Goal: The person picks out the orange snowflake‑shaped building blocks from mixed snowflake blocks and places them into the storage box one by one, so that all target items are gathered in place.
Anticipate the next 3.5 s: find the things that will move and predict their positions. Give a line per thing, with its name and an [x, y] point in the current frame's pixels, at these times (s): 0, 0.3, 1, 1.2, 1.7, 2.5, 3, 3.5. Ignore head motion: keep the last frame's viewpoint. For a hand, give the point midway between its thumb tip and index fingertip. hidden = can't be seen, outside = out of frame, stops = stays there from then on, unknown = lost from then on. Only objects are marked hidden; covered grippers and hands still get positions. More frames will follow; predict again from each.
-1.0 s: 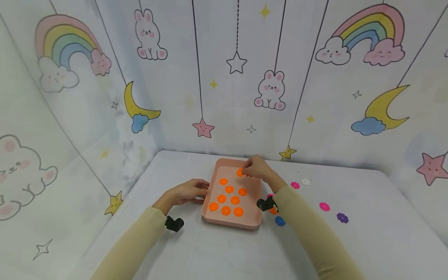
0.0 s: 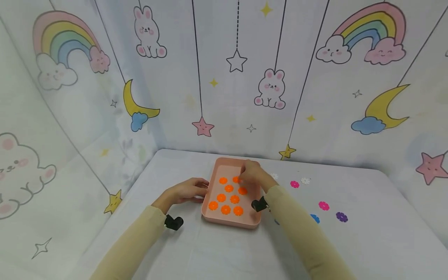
orange snowflake block: [274, 209] [274, 209] [274, 209] [274, 209] [274, 208] [273, 206] [257, 184] [249, 181]
right hand: [242, 178] [250, 175] [274, 192] [276, 199] [276, 209] [277, 205] [261, 184] [252, 178]

